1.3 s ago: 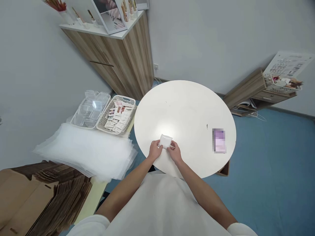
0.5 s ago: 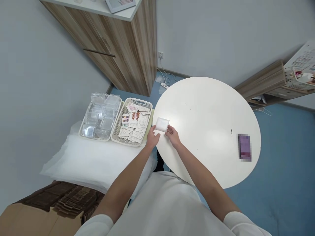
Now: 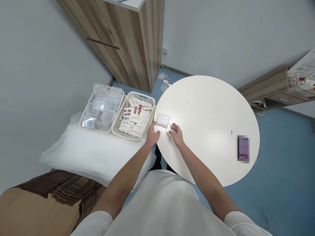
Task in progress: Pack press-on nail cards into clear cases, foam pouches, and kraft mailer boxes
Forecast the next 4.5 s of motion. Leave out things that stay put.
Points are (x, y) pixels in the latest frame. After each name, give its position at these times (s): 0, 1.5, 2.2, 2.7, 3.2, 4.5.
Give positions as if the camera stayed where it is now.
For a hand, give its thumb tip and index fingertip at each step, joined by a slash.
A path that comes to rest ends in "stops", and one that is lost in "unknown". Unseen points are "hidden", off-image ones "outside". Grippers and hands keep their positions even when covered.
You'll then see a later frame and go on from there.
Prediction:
kraft mailer box: (32, 215) (60, 195) (54, 199) (57, 196) (54, 201) (194, 146)
left hand: (158, 132)/(155, 122) outside outside outside outside (177, 165)/(176, 156)
right hand: (170, 132)/(173, 124) (76, 199)/(72, 196) (56, 228)/(55, 213) outside/(80, 226) (66, 224)/(66, 204) (224, 170)/(221, 161)

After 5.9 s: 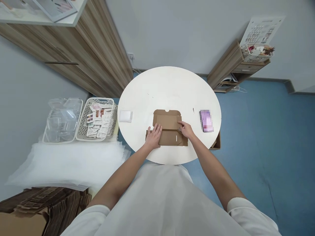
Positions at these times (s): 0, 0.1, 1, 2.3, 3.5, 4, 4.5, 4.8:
kraft mailer box: (167, 129) (167, 130) (164, 131) (161, 133) (165, 129) (167, 130) (172, 127) (173, 126)
left hand: (159, 146)/(163, 128) (159, 145)/(163, 128) (147, 141)/(146, 135) (153, 148)/(151, 132) (162, 148)/(158, 129) (158, 144)/(154, 134) (164, 144)/(162, 133) (165, 143)/(159, 133)
right hand: (181, 126)/(178, 122) (180, 128)/(178, 123) (168, 147)/(167, 133) (166, 152)/(165, 134) (175, 138)/(178, 135) (178, 139)/(179, 136) (183, 137)/(184, 134) (184, 137)/(185, 132)

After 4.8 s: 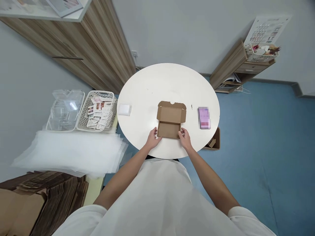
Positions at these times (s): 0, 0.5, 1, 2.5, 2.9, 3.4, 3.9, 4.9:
white foam pouch: (125, 109) (125, 109) (124, 109) (170, 131) (169, 129) (169, 129) (169, 129) hidden
kraft mailer box: (170, 121) (170, 120) (170, 120) (170, 120) (170, 120) (170, 117) (168, 122) (165, 130)
left hand: (161, 137)/(156, 127) (132, 124)/(128, 119) (121, 113)/(120, 109) (166, 133)/(167, 131) (157, 123)/(155, 120) (151, 114)/(159, 114) (148, 116)/(157, 118) (156, 132)/(153, 127)
right hand: (180, 132)/(182, 128) (147, 131)/(147, 127) (129, 112)/(133, 109) (174, 133)/(173, 130) (184, 124)/(185, 121) (188, 111)/(180, 112) (189, 116)/(180, 117) (176, 134)/(178, 130)

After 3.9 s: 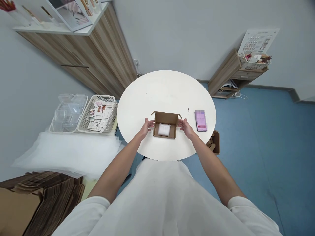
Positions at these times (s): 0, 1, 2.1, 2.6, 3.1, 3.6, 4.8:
kraft mailer box: (165, 124) (163, 132) (163, 131) (162, 132) (162, 132) (163, 135) (168, 140)
left hand: (146, 118)/(155, 121) (153, 135)/(151, 129) (151, 129)/(151, 123) (150, 128)/(151, 125) (149, 132)/(150, 126) (147, 134)/(148, 128) (155, 145)/(153, 135)
right hand: (185, 119)/(177, 120) (173, 136)/(175, 132) (171, 131)/(170, 130) (171, 128)/(172, 136) (170, 131)/(167, 132) (169, 136)/(169, 133) (173, 143)/(175, 139)

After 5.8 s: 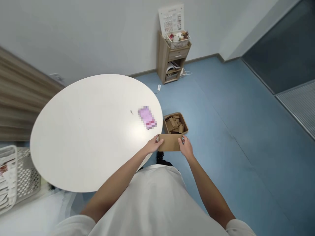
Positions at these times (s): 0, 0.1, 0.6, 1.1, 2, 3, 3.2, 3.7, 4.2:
kraft mailer box: (170, 142) (175, 139) (179, 120) stops
left hand: (162, 140)/(159, 136) (171, 135)/(168, 131) (167, 140)/(165, 136) (100, 167)/(101, 162) (9, 221)/(12, 215) (18, 193)/(20, 191) (13, 195)/(14, 192) outside outside
right hand: (180, 140)/(181, 136) (187, 137)/(189, 133) (181, 142)/(182, 135) (115, 158)/(113, 157) (24, 199)/(29, 196) (18, 193)/(23, 192) (16, 196)/(20, 193) outside outside

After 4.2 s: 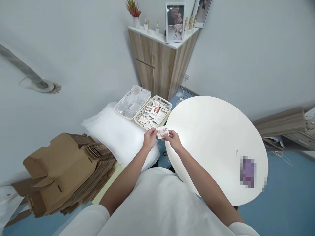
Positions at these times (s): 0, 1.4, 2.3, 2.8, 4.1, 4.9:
press-on nail card: (162, 132) (213, 166) (176, 145) (175, 145) (175, 134) (175, 134)
left hand: (157, 131)/(159, 131) (208, 171)/(207, 156) (171, 149)/(173, 140) (170, 150)/(173, 140) (170, 137)/(170, 131) (155, 149)/(155, 144)
right hand: (165, 135)/(166, 135) (221, 175)/(221, 164) (178, 152)/(181, 142) (177, 152)/(180, 142) (176, 141)/(179, 136) (175, 147)/(175, 144)

